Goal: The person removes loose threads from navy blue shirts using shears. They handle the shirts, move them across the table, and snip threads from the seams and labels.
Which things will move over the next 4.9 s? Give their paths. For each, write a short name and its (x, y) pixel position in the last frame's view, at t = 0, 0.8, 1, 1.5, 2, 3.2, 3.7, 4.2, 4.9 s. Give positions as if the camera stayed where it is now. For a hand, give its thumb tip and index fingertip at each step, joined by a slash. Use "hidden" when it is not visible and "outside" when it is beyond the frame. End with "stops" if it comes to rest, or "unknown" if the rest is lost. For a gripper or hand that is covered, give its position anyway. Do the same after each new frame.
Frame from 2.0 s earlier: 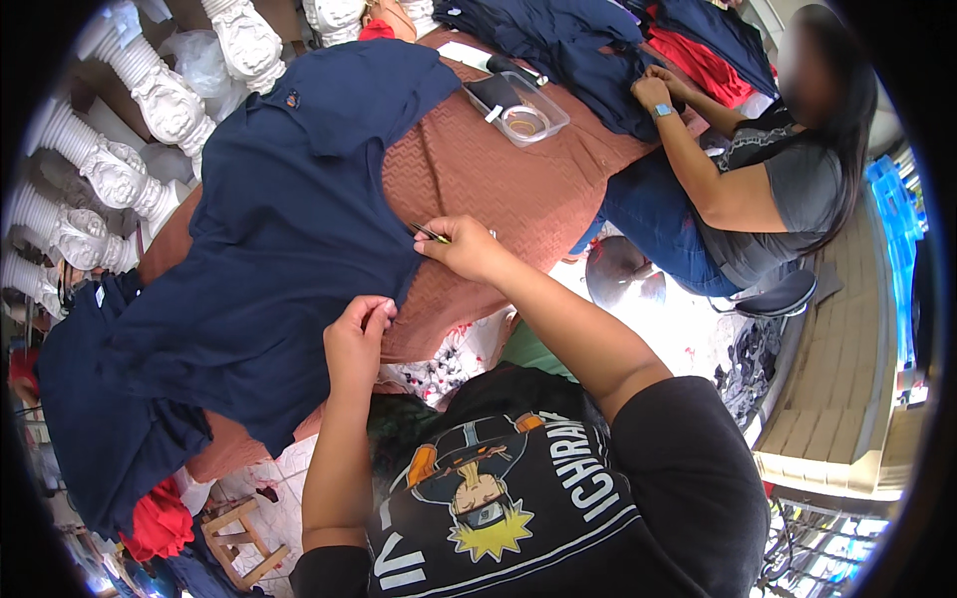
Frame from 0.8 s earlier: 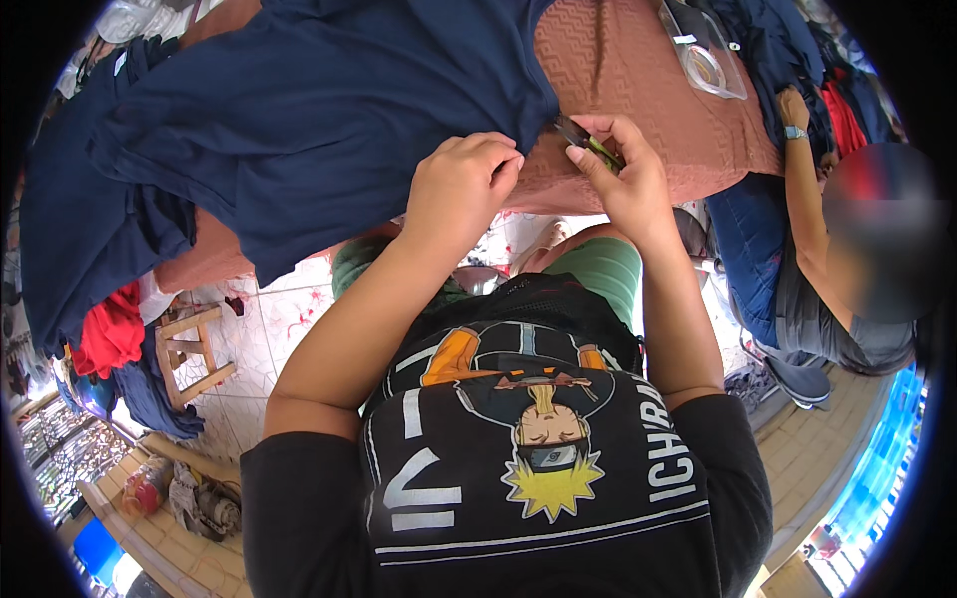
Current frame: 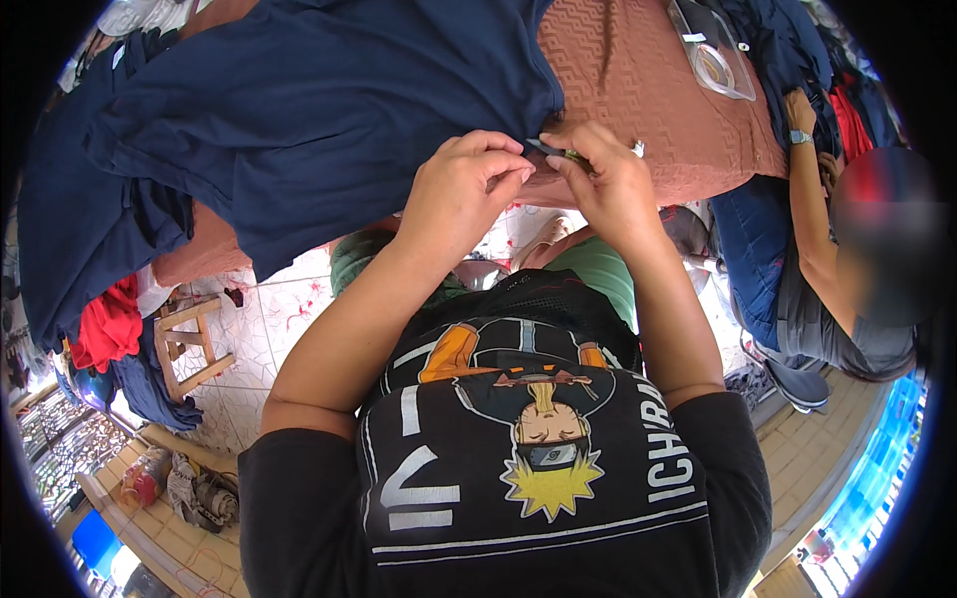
navy blue T-shirt with colorful logo: (341, 112) (328, 90) (328, 91) (346, 88) (344, 82) (343, 75) (345, 75) (345, 70) (337, 57)
black and yellow thread snips: (559, 152) (591, 111) (564, 102) (631, 68) (728, 43) (611, 81) (610, 82) (596, 89) (626, 96)
left hand: (518, 172)/(521, 161) (472, 91)/(491, 89) (477, 87)/(499, 87) (579, 80)/(575, 74) (560, 69)/(556, 70) (566, 63)/(558, 60) (565, 61)/(558, 61) (560, 54)/(557, 60) (544, 136)/(544, 119)
right hand: (558, 160)/(558, 141) (564, 117)/(573, 84) (535, 100)/(543, 74) (592, 68)/(590, 71) (720, 67)/(713, 41) (609, 94)/(598, 71) (608, 94)/(603, 72) (597, 101)/(599, 79) (607, 102)/(609, 74)

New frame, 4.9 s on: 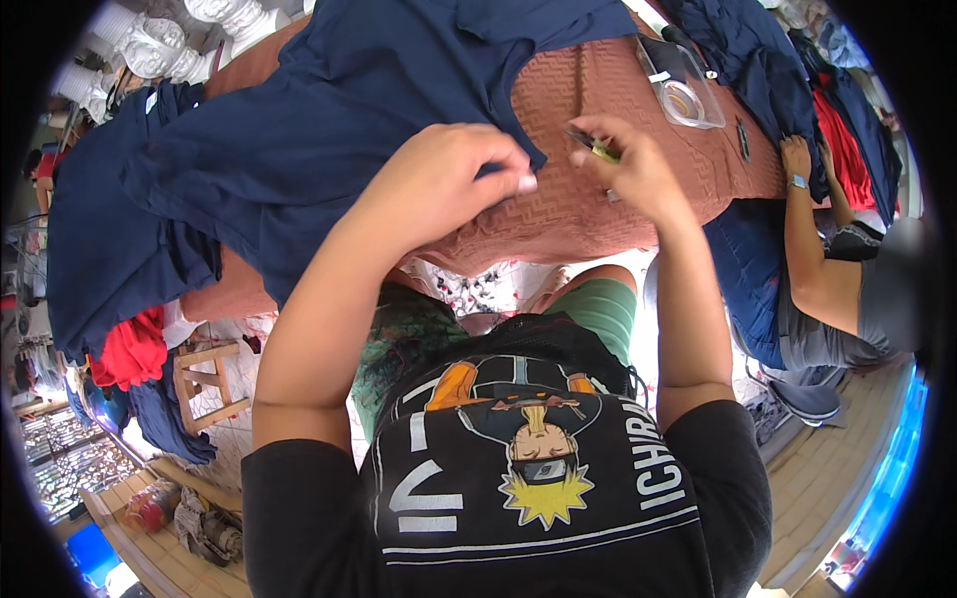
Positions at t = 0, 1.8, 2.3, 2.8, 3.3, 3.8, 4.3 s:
navy blue T-shirt with colorful logo: (344, 132) (350, 138) (342, 152) (350, 151) (348, 148) (365, 153) (370, 130)
black and yellow thread snips: (595, 145) (578, 145) (554, 161) (572, 164) (563, 164) (595, 163) (538, 84)
left hand: (515, 192)/(517, 176) (505, 164)/(500, 130) (508, 171)/(509, 137) (512, 165)/(514, 131) (515, 176)/(517, 142) (530, 242)/(540, 222) (482, 97)/(486, 70)
right hand: (578, 154)/(579, 127) (524, 144)/(522, 130) (515, 153)/(524, 142) (547, 179)/(562, 144) (548, 176)/(553, 149) (559, 153)/(575, 138) (508, 82)/(514, 82)

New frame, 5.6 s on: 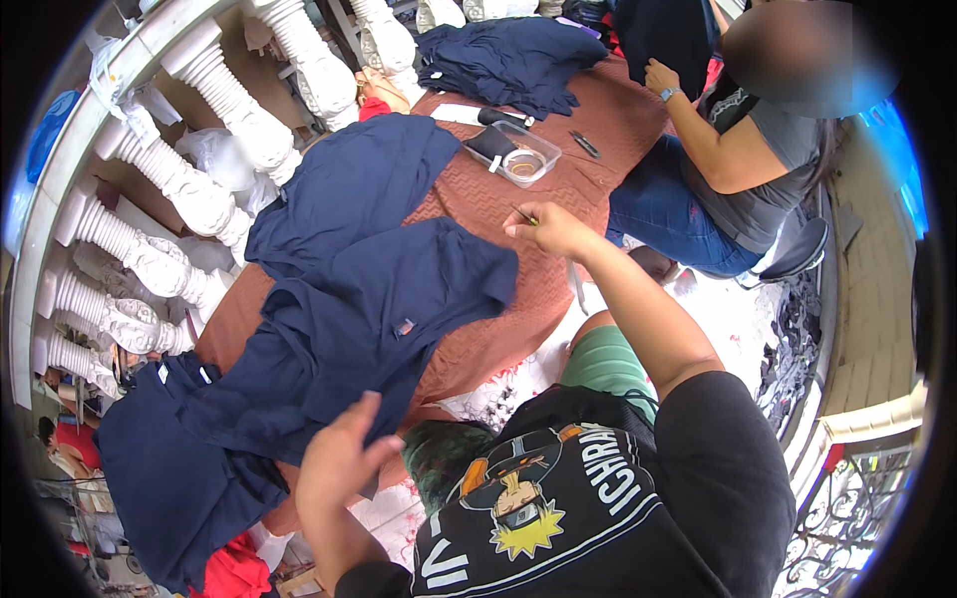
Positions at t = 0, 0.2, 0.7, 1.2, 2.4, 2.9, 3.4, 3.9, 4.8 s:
black and yellow thread snips: (526, 217) (509, 216) (533, 214) (507, 272) (461, 292) (459, 274) (449, 311) (458, 286) (450, 311)
left hand: (396, 443)/(368, 395) (605, 564)/(670, 520) outside (393, 341)/(392, 328) (424, 326)/(423, 319) (421, 320)/(420, 318) (418, 315)/(418, 318) (387, 390)/(412, 395) (420, 323)/(421, 325)
right hand: (506, 231)/(507, 224) (495, 234)/(492, 221) (534, 225)/(520, 221) (516, 281)/(507, 267) (451, 306)/(445, 294) (450, 283)/(445, 268) (447, 320)/(440, 312) (453, 297)/(445, 288) (446, 316)/(440, 313)

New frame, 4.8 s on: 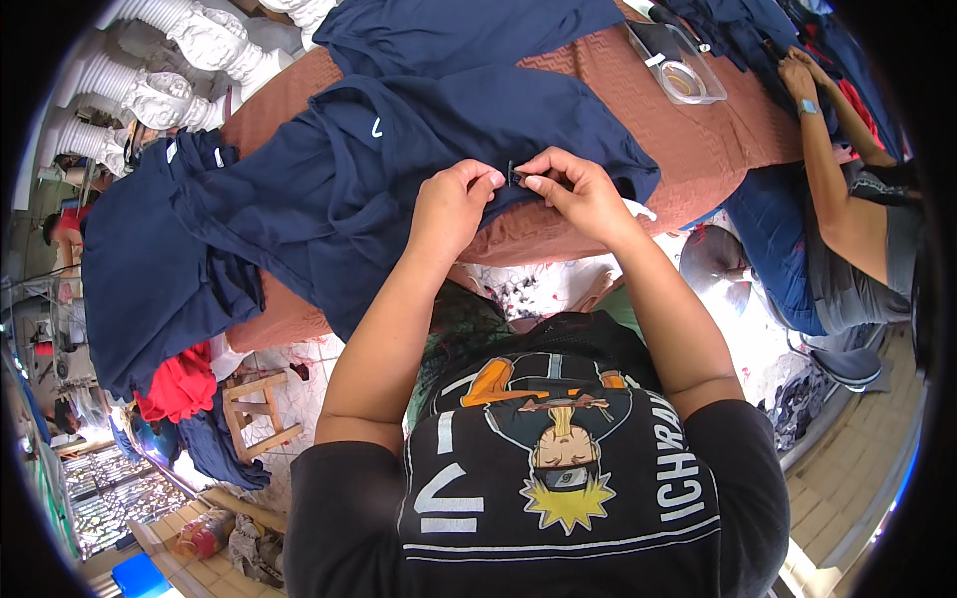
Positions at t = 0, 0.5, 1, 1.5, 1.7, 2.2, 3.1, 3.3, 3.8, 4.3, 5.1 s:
navy blue T-shirt with colorful logo: (392, 167) (396, 172) (396, 179) (404, 172) stops
black and yellow thread snips: (535, 179) (537, 187) (544, 179) (664, 83) (688, 88) (557, 150) (563, 140) (569, 138) (559, 154) (573, 158) (571, 177)
left hand: (494, 176)/(492, 178) (499, 170)/(494, 173) (379, 228)/(356, 195) (458, 182)/(443, 172) (425, 173)/(420, 156) (504, 138)/(519, 108) (530, 172)/(531, 154) (535, 169)/(530, 157) (525, 149)/(518, 147) (541, 166)/(537, 163) (543, 157)/(535, 159)
right hand: (529, 183)/(522, 176) (532, 192)/(528, 178) (529, 189)/(531, 165) (652, 88)/(643, 66) (668, 100)/(655, 81) (531, 161)/(545, 168) (545, 145)/(547, 148) (548, 142)/(547, 139) (531, 166)/(539, 159) (554, 157)/(554, 157) (563, 188)/(561, 169)

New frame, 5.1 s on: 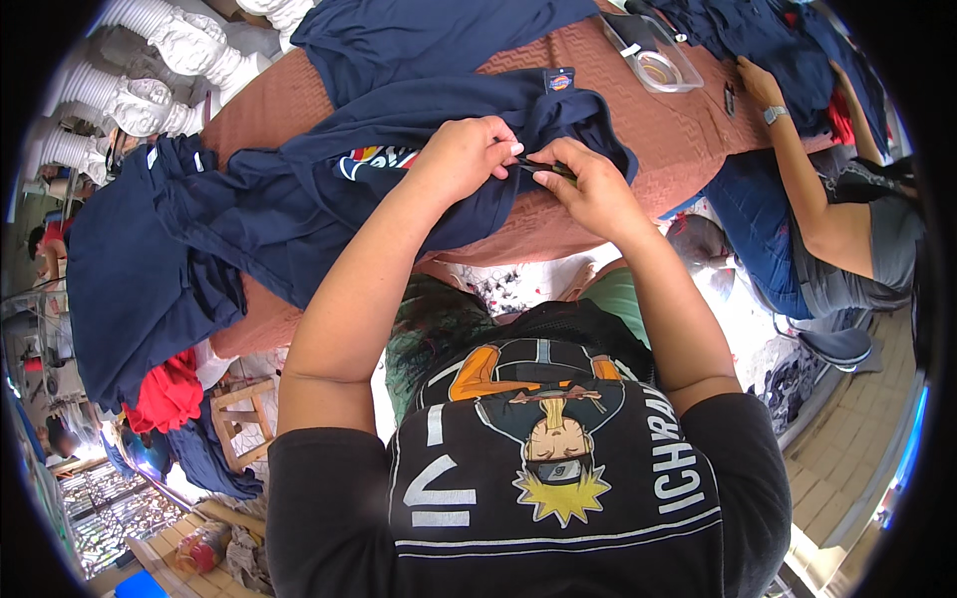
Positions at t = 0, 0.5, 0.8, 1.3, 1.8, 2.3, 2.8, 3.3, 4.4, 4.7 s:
navy blue T-shirt with colorful logo: (381, 176) (378, 177) (377, 173) (358, 156) (378, 174) (378, 174) (377, 175) (378, 176) (373, 181) (384, 192)
black and yellow thread snips: (547, 167) (539, 168) (529, 169) (573, 141) (532, 171) (558, 161) (540, 165) (545, 160) (566, 142) (575, 180)
left hand: (519, 148)/(511, 151) (510, 143)/(501, 141) (517, 144)/(506, 140) (474, 195)/(465, 169) (499, 166)/(499, 158) (498, 154)/(499, 155) (502, 153)/(498, 152) (498, 140)/(494, 137) (458, 178)/(453, 179) (515, 225)/(521, 206)
right hand: (540, 178)/(537, 160) (534, 176)/(533, 160) (529, 178)/(528, 161) (553, 150)/(553, 131) (515, 182)/(523, 163) (540, 173)/(544, 148) (535, 177)/(537, 163) (539, 170)/(543, 156) (551, 155)/(554, 132) (557, 186)/(550, 165)

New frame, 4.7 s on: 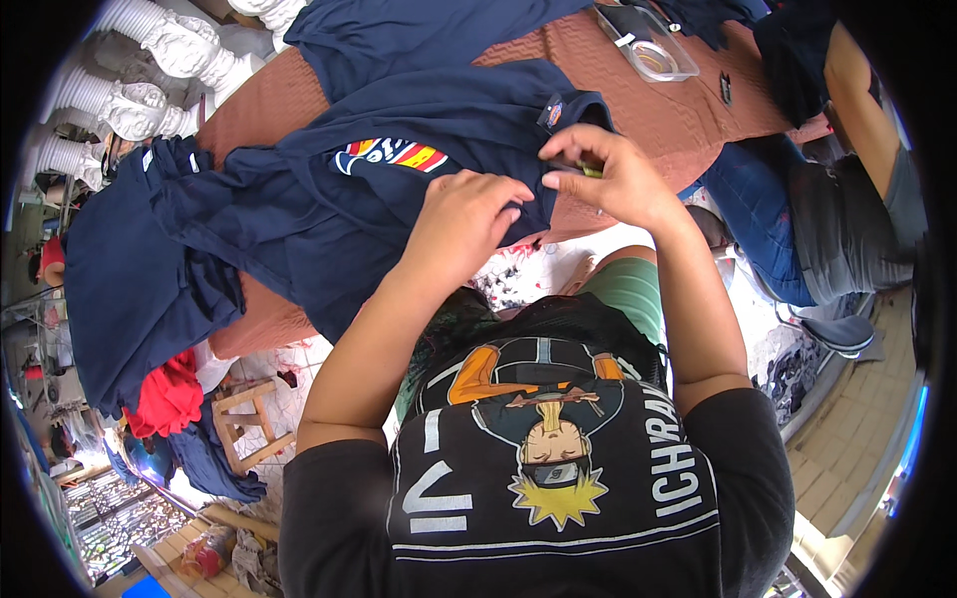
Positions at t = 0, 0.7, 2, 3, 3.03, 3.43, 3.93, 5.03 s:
navy blue T-shirt with colorful logo: (381, 182) (386, 176) (378, 176) (384, 178) (385, 177) (377, 176) (370, 179) (364, 172)
black and yellow thread snips: (574, 169) (558, 172) (562, 171) (560, 198) (560, 198) (562, 172) (559, 181) (569, 150)
left hand: (515, 215)/(521, 196) (534, 191)/(504, 180) (506, 166)/(508, 159) (520, 209)/(525, 179) (520, 205)/(523, 178) (509, 173)/(508, 155) (498, 167)/(497, 153) (498, 139)/(498, 143)
right hand: (556, 175)/(549, 154) (533, 181)/(529, 168) (541, 188)/(534, 170) (544, 216)/(540, 192) (542, 214)/(540, 193) (534, 180)/(536, 186) (532, 187)/(537, 187) (538, 151)/(532, 134)

